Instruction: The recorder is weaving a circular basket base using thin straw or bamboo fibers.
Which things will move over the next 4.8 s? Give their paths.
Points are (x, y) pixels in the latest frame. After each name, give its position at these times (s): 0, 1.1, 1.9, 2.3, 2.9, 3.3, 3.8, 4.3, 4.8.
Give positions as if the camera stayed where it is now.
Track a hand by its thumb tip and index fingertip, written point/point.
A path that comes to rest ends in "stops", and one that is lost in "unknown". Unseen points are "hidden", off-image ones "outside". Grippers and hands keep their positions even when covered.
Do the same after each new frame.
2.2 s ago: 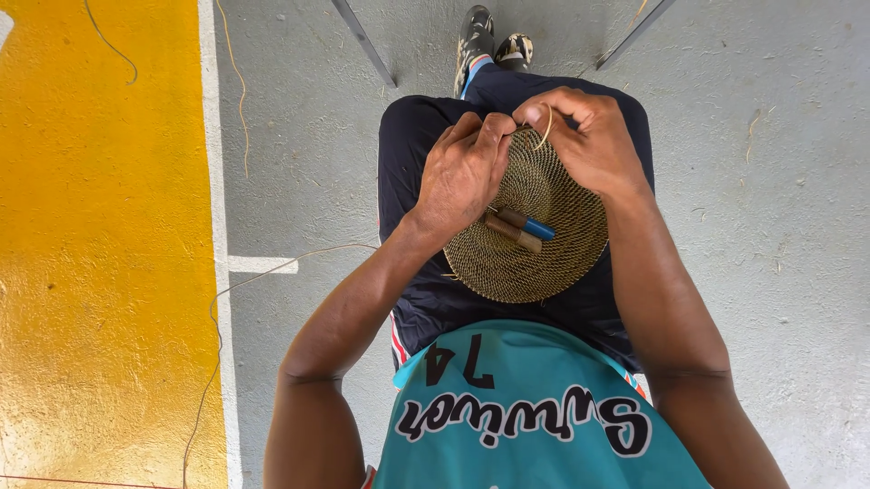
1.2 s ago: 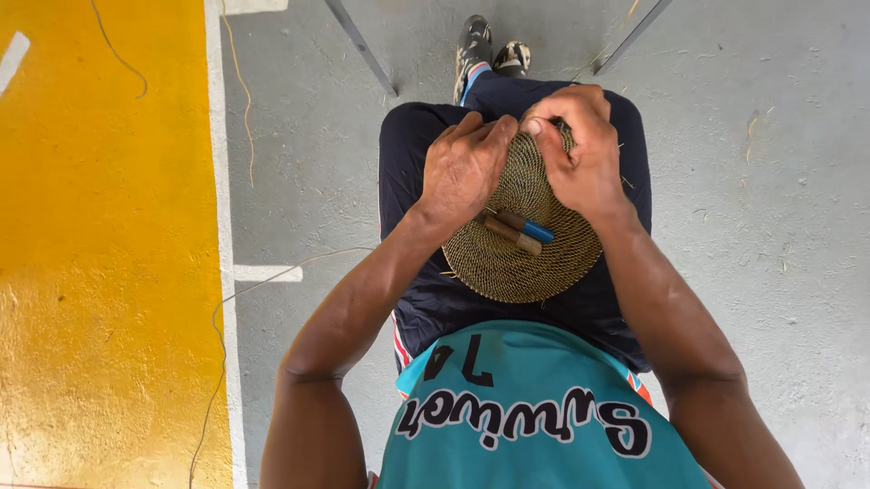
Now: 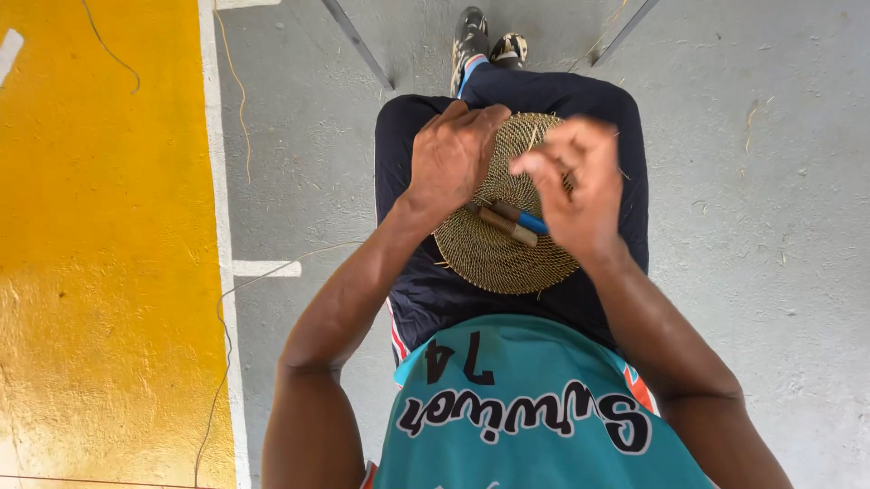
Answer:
short straw weaving strand: hidden (535, 112) (537, 102) (535, 109) (526, 107) (522, 104) (514, 94) (514, 104) (514, 115)
left hand: (490, 129)/(500, 110) (493, 125)/(492, 115) (495, 126)/(494, 117) (496, 126)/(493, 118) (496, 127)/(493, 119) (496, 126)/(496, 113) (497, 124)/(495, 119) (491, 122)/(483, 120) (483, 123)/(479, 116)
right hand: (533, 158)/(554, 138) (519, 93)/(521, 88) (523, 84)/(525, 78) (518, 92)/(519, 87) (509, 106)/(508, 100) (509, 106)/(507, 73) (503, 127)/(508, 121) (527, 187)/(525, 184) (506, 94)/(499, 83)

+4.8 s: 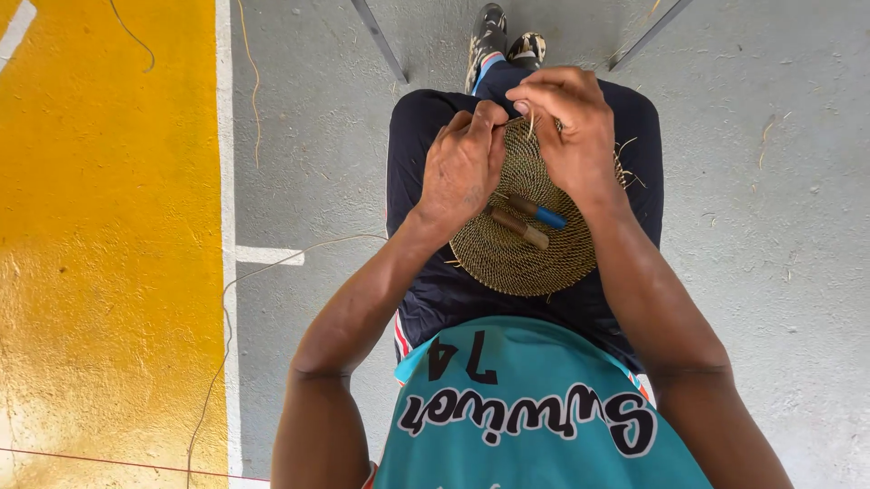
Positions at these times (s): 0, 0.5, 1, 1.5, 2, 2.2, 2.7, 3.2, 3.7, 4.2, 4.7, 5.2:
short straw weaving strand: (531, 120) (535, 122) (533, 118) (519, 108) (517, 93) (516, 97) (509, 108) (515, 122) (520, 135) (524, 147) (531, 157) (546, 152)
long straw fiber: (228, 284) (228, 284) (228, 284) (228, 284) (228, 284) (228, 284) (228, 284) (228, 284) (228, 284) (240, 250) (237, 230) (238, 205)
left hand: (499, 126)/(496, 119) (501, 128)/(496, 123) (500, 134)/(495, 130) (493, 134)/(490, 128) (492, 131)/(489, 124) (488, 125)/(485, 119) (491, 126)/(488, 121) (498, 127)/(484, 131) (501, 119)/(489, 109) (512, 117)/(503, 108) (512, 125)/(517, 112) (496, 154)/(497, 135)
right hand: (524, 98)/(518, 87) (516, 106)/(520, 101) (512, 116)/(513, 113) (528, 128)/(525, 112) (508, 140)/(514, 137) (518, 172)/(524, 174) (524, 170)/(525, 168) (518, 151)/(510, 142) (605, 122)/(615, 90) (578, 126)/(579, 114) (563, 124)/(570, 115) (554, 132)/(553, 117)

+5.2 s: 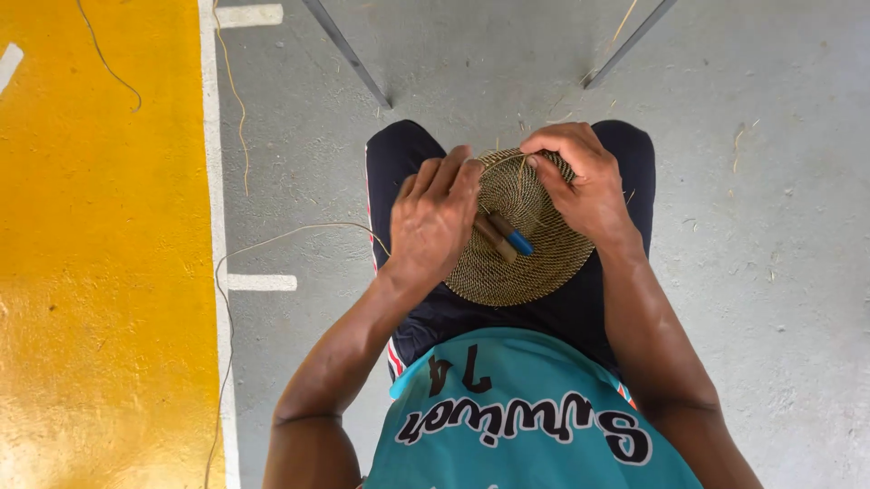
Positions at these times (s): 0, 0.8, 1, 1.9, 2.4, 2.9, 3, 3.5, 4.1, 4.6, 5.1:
short straw weaving strand: (521, 177) (520, 197) (513, 204) (511, 174) (512, 175) (554, 160) (551, 124) (527, 145) (529, 135) stops
long straw fiber: (222, 259) (244, 104) (209, 142) (255, 137) (264, 155) (258, 160) (262, 159) (274, 167) (268, 166) stops
left hand: (473, 182)/(471, 165) (436, 169)/(450, 161) (443, 144)/(452, 142) (488, 162)/(476, 145) (488, 150)/(486, 141) (497, 156)/(493, 145) (497, 160)/(495, 152) (494, 155)/(487, 150) stops
right hand: (527, 157)/(524, 144) (512, 163)/(502, 149) (513, 169)/(498, 162) (531, 145)/(528, 134) (519, 144)/(519, 134) (506, 159)/(513, 156) (515, 155)/(523, 154) (529, 116)/(540, 99) (518, 122)/(524, 116) (518, 126)/(523, 120) (512, 135)/(509, 133)

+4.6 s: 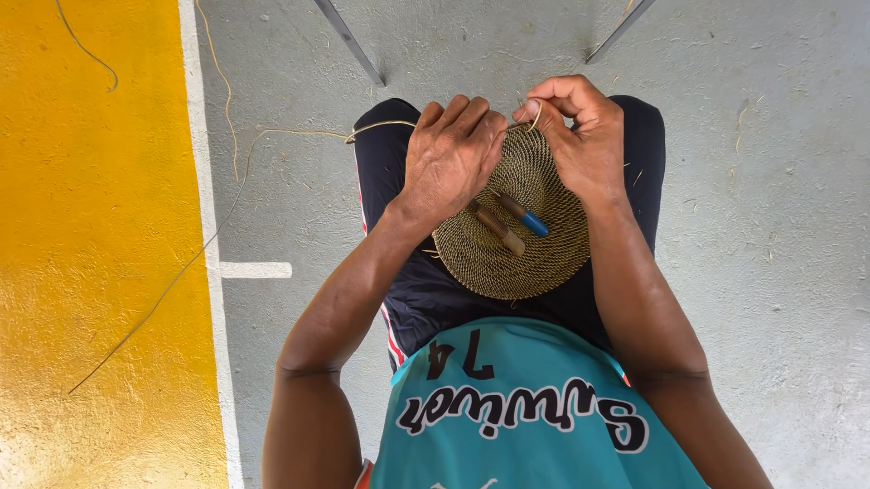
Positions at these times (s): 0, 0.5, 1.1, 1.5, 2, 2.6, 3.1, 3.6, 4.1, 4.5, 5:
short straw weaving strand: (538, 113) (534, 116) (527, 130) (528, 119) (509, 159) (522, 111) (525, 122) (520, 126) (518, 133) (516, 138) (514, 144)
long straw fiber: (262, 132) (260, 133) (246, 124) (263, 110) (234, 126) (232, 137) (236, 140) (247, 147) (258, 151) (263, 152) (258, 160)
left hand: (503, 134)/(494, 127) (502, 135)/(495, 126) (494, 125)/(496, 126) (503, 136)/(495, 126) (501, 135)/(491, 129) (500, 137)/(507, 123) (495, 134)/(496, 115) (498, 138)/(513, 101) (497, 139)/(514, 106) (492, 128)/(511, 82) (502, 144)/(490, 127)
right hand: (528, 103)/(533, 97) (520, 112)/(517, 110) (536, 136)/(529, 131) (524, 145)/(534, 135) (525, 181)/(520, 181) (526, 104)/(525, 87) (517, 114)/(516, 104) (515, 126)/(510, 121) (509, 144)/(513, 143) (531, 134)/(537, 107) (524, 134)/(526, 126)

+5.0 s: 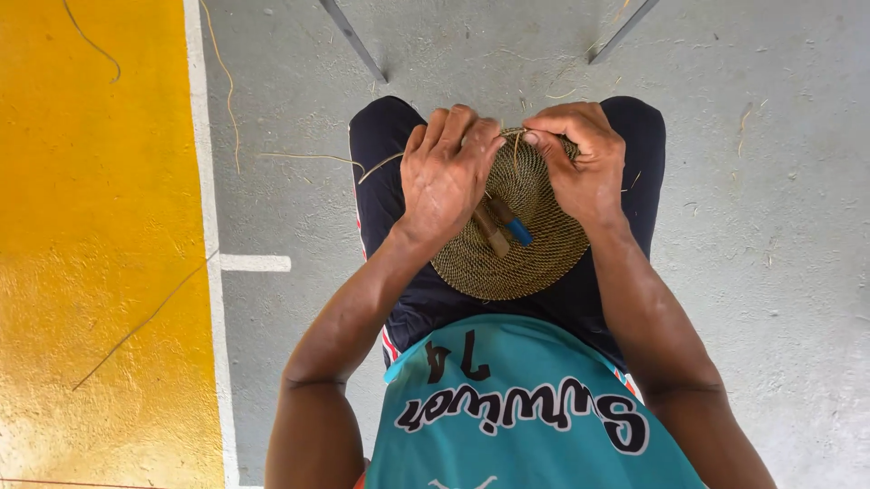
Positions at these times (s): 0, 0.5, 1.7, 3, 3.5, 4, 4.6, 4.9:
short straw weaving strand: (517, 143) hidden (531, 117) hidden hidden (520, 131) (510, 133) (505, 133)
long straw fiber: (261, 155) (248, 133) (256, 139) (267, 143) (272, 145) (251, 155) (252, 156) (232, 143)
left hand: (504, 143)/(492, 125) (514, 143)/(511, 131) (505, 139)/(501, 125) (511, 145)/(528, 109) (508, 133)/(500, 125) (503, 143)/(494, 141) (509, 141)/(493, 127) (496, 144)/(495, 120)
right hand: (527, 132)/(529, 124) (527, 131)/(533, 133) (527, 114)/(526, 102) (531, 141)/(535, 137) (523, 149)/(537, 136) (525, 129)/(537, 124) (509, 138)/(506, 119) (512, 134)/(511, 115)

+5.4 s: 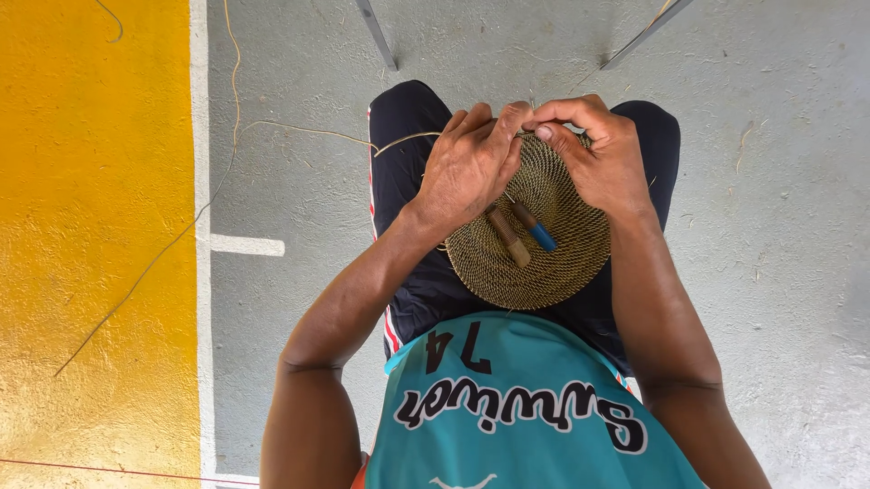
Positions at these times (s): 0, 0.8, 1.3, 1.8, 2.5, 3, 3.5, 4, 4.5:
blue-handled awl: (534, 227) (534, 227) (534, 227) (534, 227) (534, 227) (534, 227) (534, 227) (533, 215) (531, 203)
long straw fiber: (254, 124) (287, 140) (291, 141) (274, 148) (229, 117) (270, 121) (278, 125) (296, 130) (301, 126)
left hand: (517, 138)/(525, 104) (524, 147)/(530, 123) (514, 138)/(511, 133) (528, 146)/(514, 143) (514, 144)/(514, 123) (523, 152)/(512, 135) (529, 140)/(524, 135) (523, 126)/(524, 122) (527, 131)/(528, 121)
right hand: (537, 128)/(535, 117) (529, 147)/(535, 142) (530, 156)/(540, 149) (541, 130)/(542, 134) (526, 143)/(536, 132) (543, 145)/(545, 138) (541, 123)/(544, 122) (526, 231)/(535, 200) (527, 192)/(531, 183)

